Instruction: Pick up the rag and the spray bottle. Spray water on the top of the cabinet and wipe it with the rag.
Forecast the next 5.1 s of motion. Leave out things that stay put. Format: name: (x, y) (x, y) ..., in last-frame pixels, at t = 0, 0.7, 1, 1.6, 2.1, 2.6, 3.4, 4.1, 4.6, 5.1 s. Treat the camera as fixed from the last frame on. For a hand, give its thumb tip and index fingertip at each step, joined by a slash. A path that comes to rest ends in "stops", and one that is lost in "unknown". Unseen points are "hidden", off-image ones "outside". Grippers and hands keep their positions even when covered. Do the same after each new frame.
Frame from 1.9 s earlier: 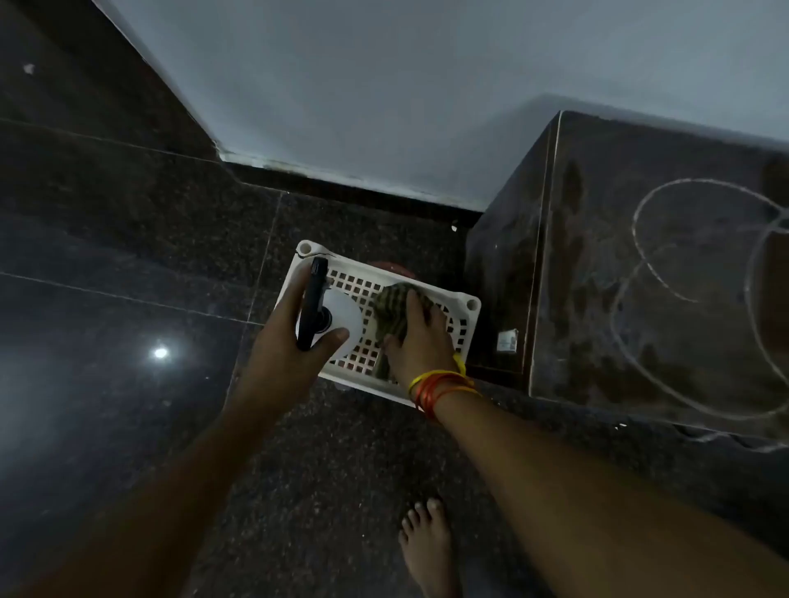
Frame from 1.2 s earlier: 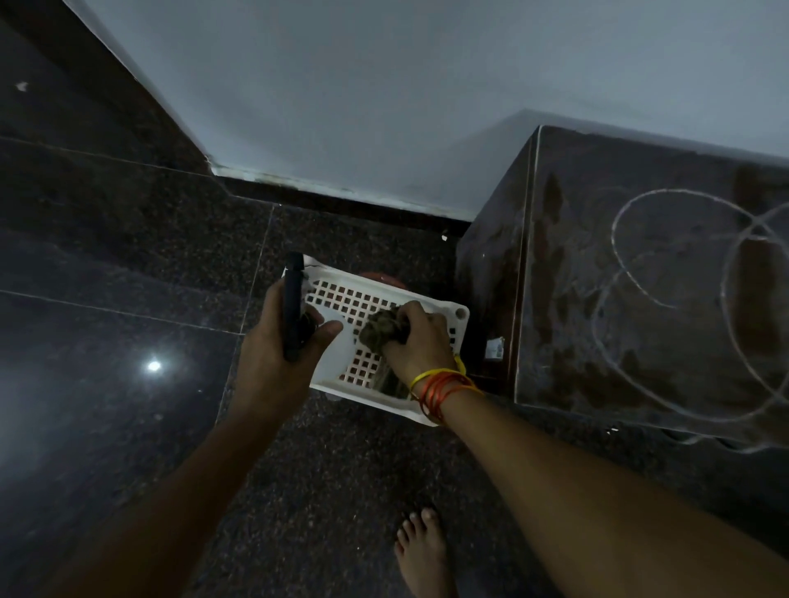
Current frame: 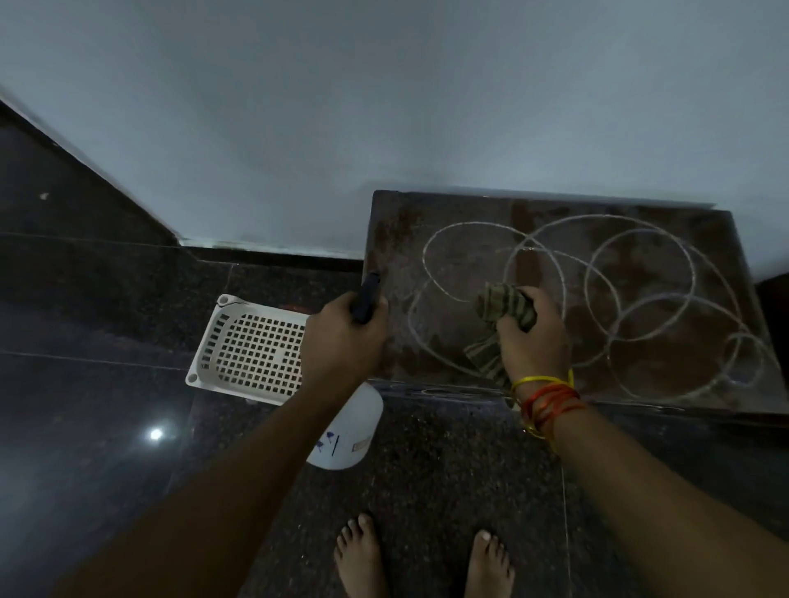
white spray bottle with black nozzle: (353, 423) (422, 442) (375, 468) (279, 531) (382, 526) (458, 465) (389, 509) (344, 502) (322, 454) (299, 420)
green striped rag: (497, 319) (586, 340) (572, 348) (531, 348) (574, 344) (595, 341) (537, 331) (447, 324) (414, 307) (394, 316)
left hand: (381, 292)/(377, 321) (480, 319)/(462, 354) (448, 367)/(428, 388) (356, 413)/(343, 430) (459, 417)/(432, 437) (485, 328)/(473, 369) (416, 376)/(406, 401) (360, 391)/(360, 412) (339, 355)/(344, 371) (319, 324)/(327, 332)
right hand: (505, 315)/(505, 292) (597, 338)/(599, 313) (580, 343)/(587, 325) (538, 344)/(539, 320) (586, 342)/(590, 317) (608, 341)/(614, 315) (543, 332)/(553, 304) (437, 340)/(464, 303) (391, 334)/(402, 298) (371, 349)/(378, 311)

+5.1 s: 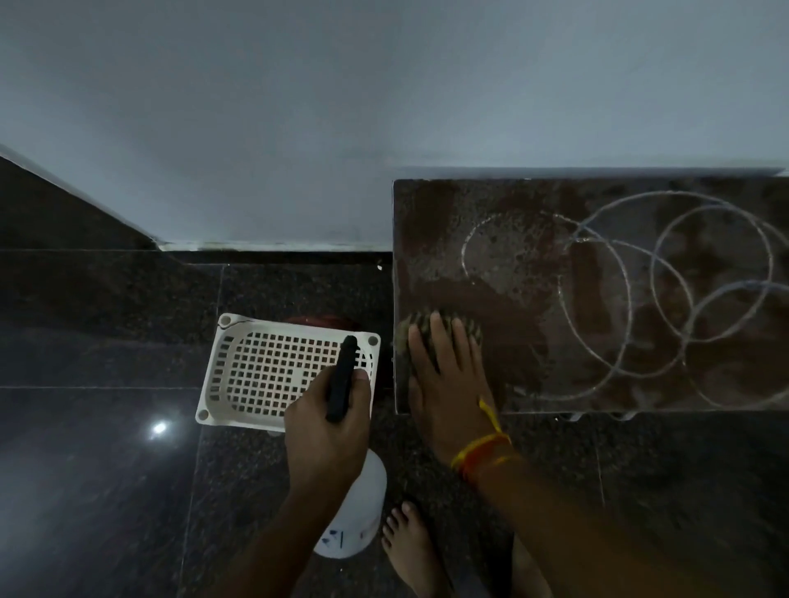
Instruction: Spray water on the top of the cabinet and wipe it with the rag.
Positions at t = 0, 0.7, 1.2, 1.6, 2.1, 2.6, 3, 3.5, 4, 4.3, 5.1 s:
white spray bottle with black nozzle: (359, 499) (357, 464) (352, 445) (357, 398) (353, 344) (357, 323) (358, 318) (367, 322) (379, 334) (371, 353) (372, 415)
green striped rag: (438, 335) (417, 311) (419, 281) (418, 288) (420, 250) (417, 218) (415, 201) (471, 177) (477, 195) (475, 222) (415, 334)
left hand: (363, 371)/(373, 379) (354, 341)/(357, 362) (355, 325)/(359, 350) (356, 281)/(363, 304) (354, 230)/(359, 251) (355, 216)/(359, 237) (355, 215)/(360, 235) (362, 213)/(368, 235) (371, 210)/(378, 233) (367, 223)/(372, 249) (361, 274)/(368, 307)
right hand: (416, 378)/(417, 330) (395, 346)/(397, 304) (397, 313)/(404, 272) (397, 323)/(406, 284) (399, 282)/(407, 241) (397, 247)/(406, 209) (394, 232)/(403, 194) (450, 200)/(462, 164) (457, 227)/(468, 189) (456, 251)/(465, 214) (390, 385)/(399, 333)

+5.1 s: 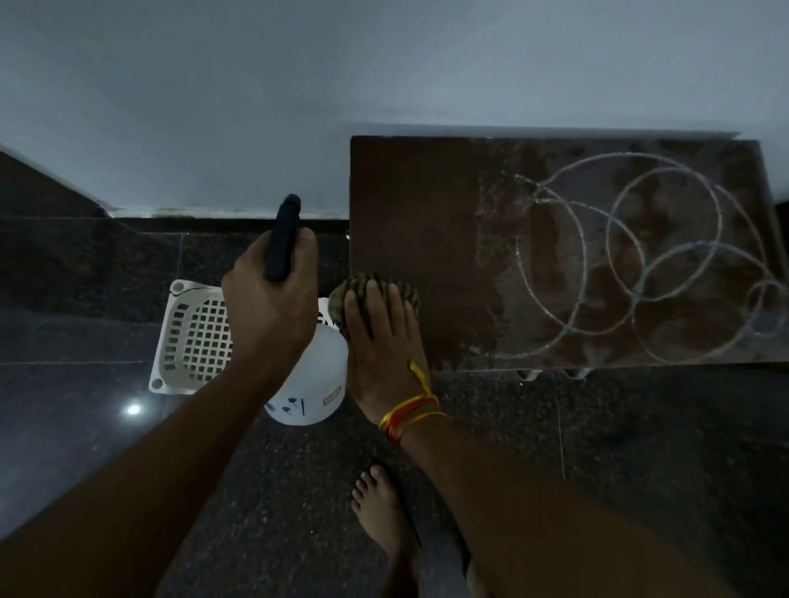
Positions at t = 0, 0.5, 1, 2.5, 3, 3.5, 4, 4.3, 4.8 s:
white spray bottle with black nozzle: (316, 372) (336, 402) (420, 414) (468, 379) (468, 353) (477, 319) (478, 310) (483, 300) (481, 295)
green striped rag: (372, 297) (416, 308) (463, 299) (500, 286) (496, 259) (499, 224) (500, 189) (495, 143) (497, 145)
left hand: (301, 226)/(311, 262) (335, 250)/(336, 286) (417, 265)/(418, 294) (459, 230)/(463, 267) (460, 204)/(465, 241) (470, 175)/(474, 208) (466, 174)/(471, 203) (473, 161)/(474, 193) (469, 158)/(471, 197)
right hand: (346, 349)/(356, 296) (397, 349)/(402, 304) (446, 336)/(451, 295) (484, 320)/(488, 281) (480, 295)/(485, 257) (482, 260)/(487, 223) (483, 224)/(487, 187) (474, 172)/(483, 135) (478, 175)/(486, 136)

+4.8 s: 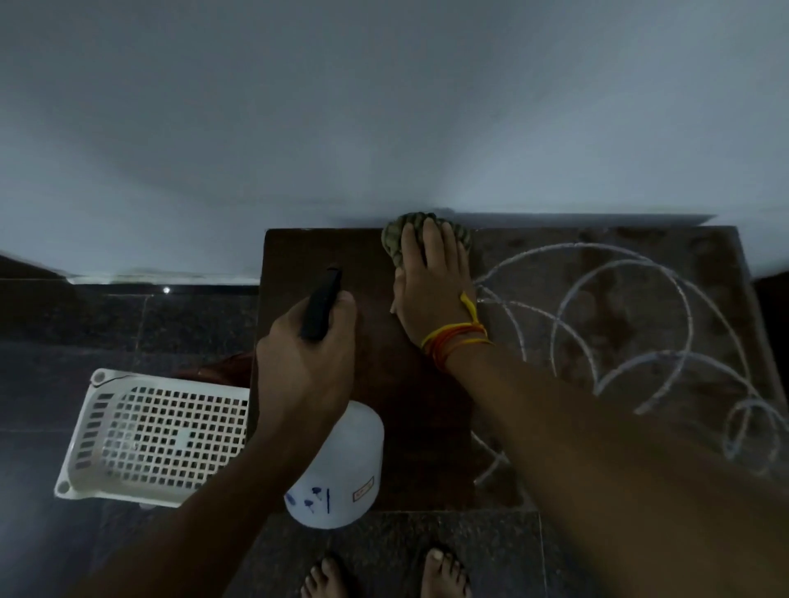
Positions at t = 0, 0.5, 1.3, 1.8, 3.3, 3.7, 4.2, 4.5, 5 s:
white spray bottle with black nozzle: (345, 461) (358, 471) (383, 537) outside outside (427, 588) (428, 542) (414, 538) (346, 591)
green striped rag: (424, 237) (458, 246) (469, 322) (474, 385) (479, 394) (482, 318) (487, 241) (493, 228) (465, 304)
left hand: (342, 288)/(352, 328) (357, 303)/(365, 337) (382, 348)/(390, 383) (399, 403)/(408, 439) (432, 418)/(435, 455) (430, 386)/(434, 414) (430, 357)/(432, 382) (414, 352)/(423, 381) (358, 385)/(365, 415)
right hand: (402, 270)/(413, 226) (434, 280)/(446, 237) (449, 362)/(458, 316) (454, 427)/(463, 380) (459, 438)/(466, 386) (458, 355)/(468, 311) (464, 272)/(475, 231) (467, 256)/(479, 216) (443, 341)/(453, 296)

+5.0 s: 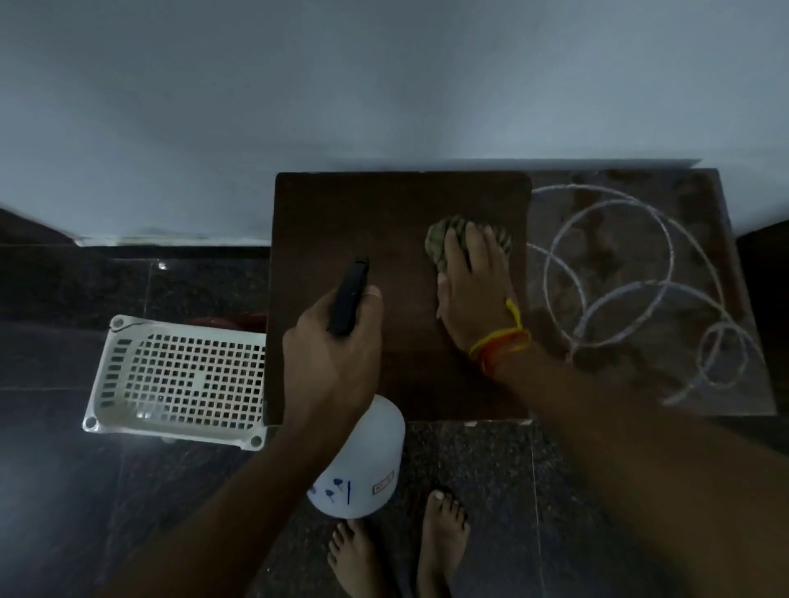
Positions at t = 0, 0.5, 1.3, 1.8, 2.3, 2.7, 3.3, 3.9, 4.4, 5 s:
white spray bottle with black nozzle: (367, 454) (263, 544) outside (602, 565) (634, 524) (625, 563) (449, 582) (595, 558) (749, 548) (615, 549)
green striped rag: (466, 240) (347, 351) (479, 366) (743, 317) outside outside outside outside outside (611, 341)
left hand: (374, 284)/(379, 317) (271, 353)/(284, 389) (430, 395)/(434, 433) (627, 374)/(616, 427) (715, 361)/(699, 397) (744, 450)/(681, 452) (601, 515)/(546, 479) (746, 514)/(703, 516) (782, 383)/outside (605, 393)/(588, 425)
right hand: (445, 275)/(455, 235) (331, 405)/(324, 358) (492, 399)/(474, 351) (752, 358)/(756, 307) outside outside outside outside outside (593, 379)/(596, 334)

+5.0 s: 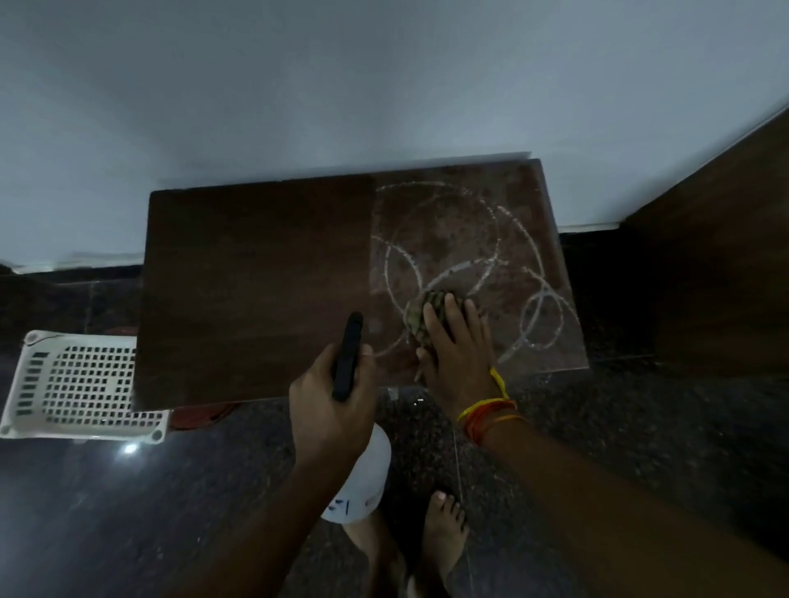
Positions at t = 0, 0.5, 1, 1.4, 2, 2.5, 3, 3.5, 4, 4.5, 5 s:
white spray bottle with black nozzle: (365, 473) (327, 458) (308, 414) (299, 410) (299, 373) (292, 364) (299, 333) (323, 297) (348, 282) (372, 305) (376, 318)
green striped rag: (439, 313) (394, 319) (398, 297) (390, 302) (387, 251) (384, 235) (386, 212) (381, 188) (375, 174) (432, 170) (437, 202)
left hand: (366, 347)/(364, 377) (337, 335)/(336, 366) (312, 292)/(316, 320) (312, 287)/(313, 312) (307, 246)/(311, 271) (299, 239)/(306, 269) (298, 213)/(306, 238) (309, 188)/(319, 215) (334, 181)/(349, 191) (352, 200)/(361, 220) (357, 207)/(367, 234)
right hand: (424, 348)/(428, 308) (384, 355)/(384, 312) (378, 332)/(387, 291) (376, 333)/(380, 295) (370, 284)/(379, 247) (369, 265)/(374, 230) (372, 242)/(379, 208) (368, 218)/(371, 185) (362, 204)/(364, 172) (419, 199)/(424, 167) (425, 232)/(431, 199)

